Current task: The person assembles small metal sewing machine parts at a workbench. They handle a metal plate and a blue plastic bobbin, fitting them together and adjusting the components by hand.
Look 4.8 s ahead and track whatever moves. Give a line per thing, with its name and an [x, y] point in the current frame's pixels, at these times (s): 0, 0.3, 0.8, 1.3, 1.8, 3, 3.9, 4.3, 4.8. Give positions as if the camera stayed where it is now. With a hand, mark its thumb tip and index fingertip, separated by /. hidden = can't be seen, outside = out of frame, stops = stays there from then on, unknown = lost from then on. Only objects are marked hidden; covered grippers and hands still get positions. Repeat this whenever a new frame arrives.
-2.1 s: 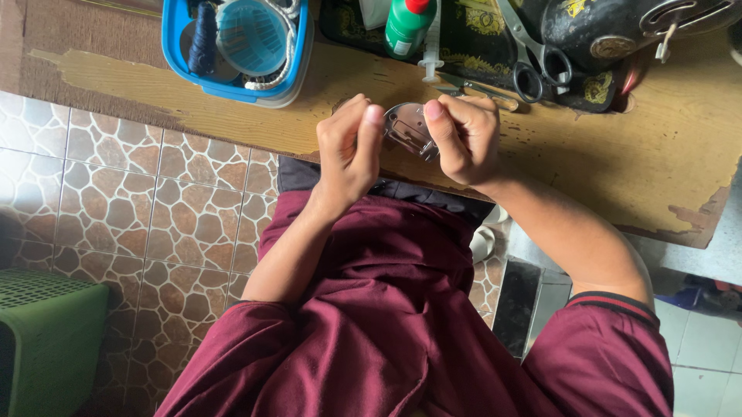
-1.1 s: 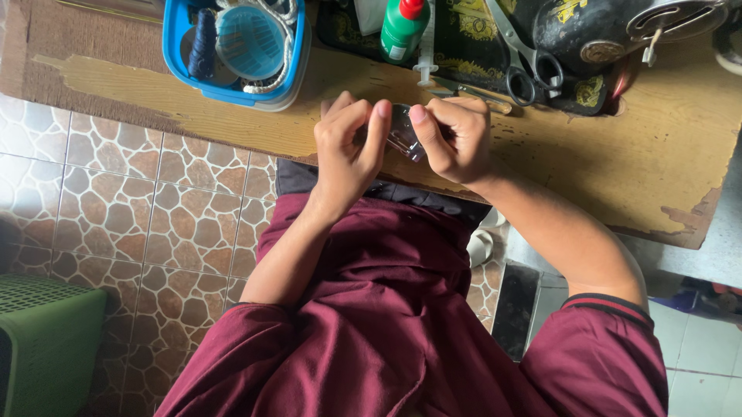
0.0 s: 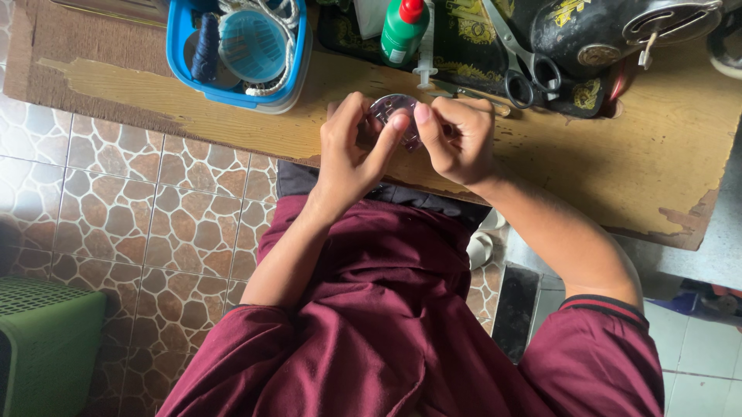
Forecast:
semicircular metal needle plate: [394, 118] [396, 119] [393, 122] [393, 125] [393, 123] [393, 141] [402, 103] [403, 108] [403, 110]
left hand: [404, 119]/[376, 128] [394, 112]/[371, 128] [388, 110]/[365, 129] [390, 111]/[368, 133] [388, 110]/[366, 130] [375, 106]/[370, 132] [387, 115]/[382, 133] stops
right hand: [421, 106]/[439, 136] [410, 127]/[431, 142] [397, 147]/[428, 142] [420, 114]/[439, 140] [395, 138]/[429, 144] [403, 134]/[429, 154] [403, 132]/[413, 139] [426, 97]/[423, 138] [398, 148]/[424, 153]

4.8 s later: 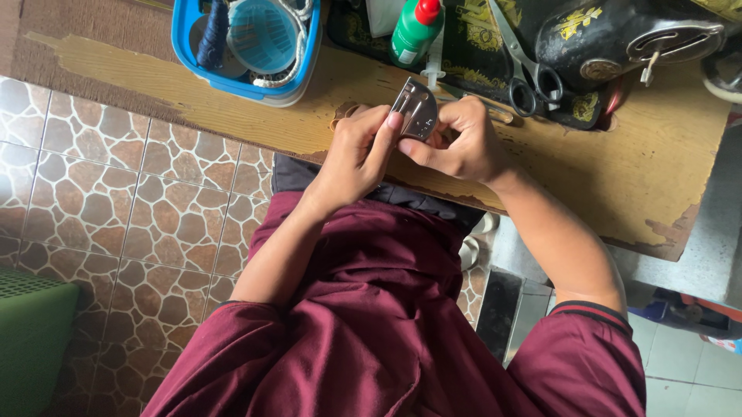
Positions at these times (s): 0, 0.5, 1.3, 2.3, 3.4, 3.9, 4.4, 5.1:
left hand: [399, 117]/[393, 135] [408, 126]/[392, 135] [394, 109]/[380, 131] [402, 114]/[381, 137] [399, 113]/[378, 136] [397, 112]/[392, 130] [422, 136]/[382, 142] [414, 127]/[377, 140]
right hand: [406, 147]/[431, 154] [431, 112]/[431, 136] [413, 145]/[411, 137] [411, 155]/[414, 151] [412, 131]/[418, 151] [457, 81]/[436, 127] [442, 89]/[432, 133] [422, 104]/[424, 134]

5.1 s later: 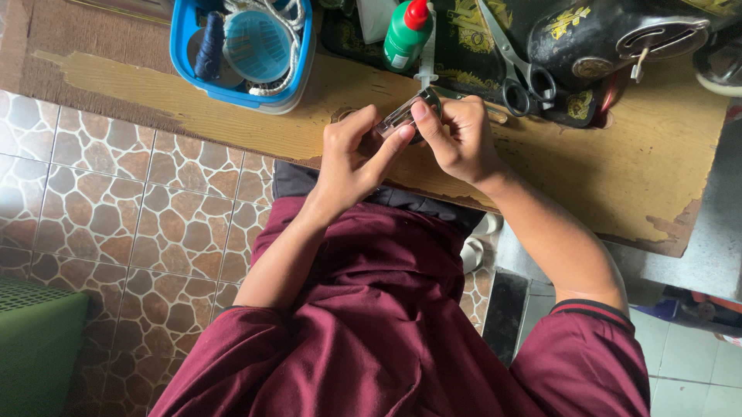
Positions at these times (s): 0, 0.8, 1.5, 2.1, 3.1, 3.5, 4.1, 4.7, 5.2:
left hand: [409, 131]/[373, 144] [400, 135]/[383, 141] [399, 136]/[382, 141] [387, 124]/[371, 135] [397, 131]/[369, 144] stops
right hand: [416, 108]/[420, 138] [430, 99]/[425, 137] [423, 111]/[421, 134] [431, 124]/[425, 148] [413, 115]/[433, 145] [407, 126]/[406, 135] [408, 131]/[398, 133] [412, 129]/[404, 134] [410, 126]/[405, 131]

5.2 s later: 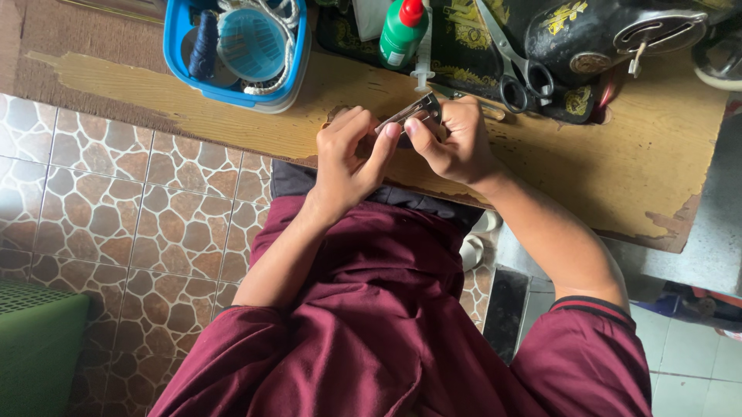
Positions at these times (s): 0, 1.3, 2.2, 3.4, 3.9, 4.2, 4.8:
semicircular metal needle plate: [410, 120] [411, 129] [406, 127] [423, 115] [411, 123] [415, 125] [426, 120]
left hand: [396, 127]/[373, 141] [396, 128]/[376, 149] [391, 115]/[370, 142] [419, 137]/[390, 99] [417, 135]/[389, 106] [402, 121]/[381, 123] [406, 131]/[396, 105]
right hand: [409, 124]/[403, 129] [410, 122]/[414, 139] [425, 94]/[432, 135] [453, 81]/[447, 123] [430, 96]/[426, 132] [430, 97]/[424, 133] [451, 82]/[452, 124]

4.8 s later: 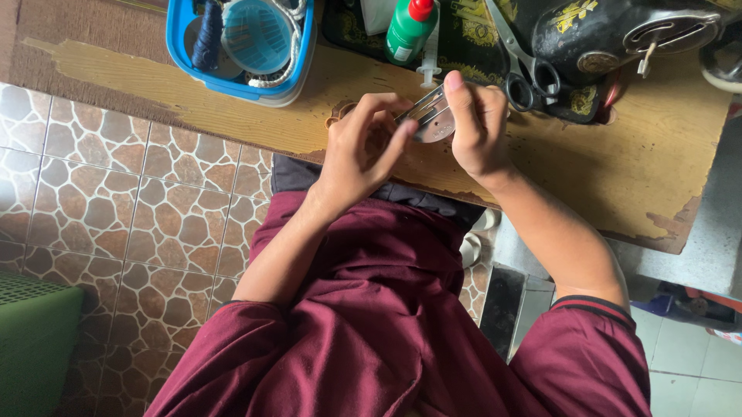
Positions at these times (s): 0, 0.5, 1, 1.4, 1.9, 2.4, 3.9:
semicircular metal needle plate: [430, 117] [428, 118] [430, 121] [423, 129] [421, 131] [403, 114] [395, 135]
left hand: [410, 127]/[400, 101] [428, 145]/[403, 111] [411, 126]/[395, 125] [436, 154]/[390, 140] [418, 129]/[394, 142] [384, 108]/[379, 130] [416, 127]/[401, 96]
right hand: [456, 78]/[456, 121] [453, 82]/[454, 123] [452, 82]/[451, 125] [443, 97]/[446, 137] [434, 99]/[443, 132] [398, 141]/[413, 142] [421, 145]/[427, 153]

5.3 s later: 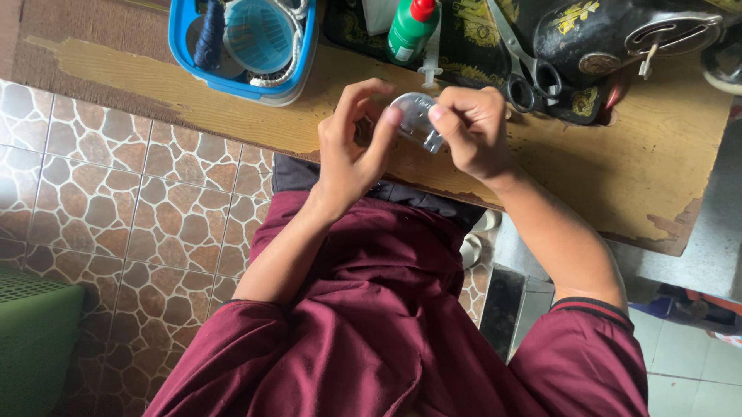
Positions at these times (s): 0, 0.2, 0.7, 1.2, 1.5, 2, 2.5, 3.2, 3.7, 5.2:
semicircular metal needle plate: [416, 119] [406, 130] [411, 134] [434, 106] [419, 119] [420, 117] [423, 112] [422, 122] [420, 120] [399, 127]
left hand: [397, 109]/[388, 84] [420, 128]/[398, 107] [407, 119]/[396, 124] [379, 100]/[379, 92] [417, 126]/[390, 126] [392, 103]/[389, 115] [414, 122]/[391, 123] [396, 104]/[383, 128] [413, 115]/[382, 134] [404, 114]/[393, 112]
right hand: [436, 110]/[442, 132] [428, 121]/[428, 139] [425, 122]/[432, 140] [460, 85]/[463, 116] [441, 98]/[445, 125] [442, 97]/[456, 130] [448, 91]/[462, 122] [441, 103]/[446, 128] [439, 101]/[443, 126] [422, 137]/[435, 147]

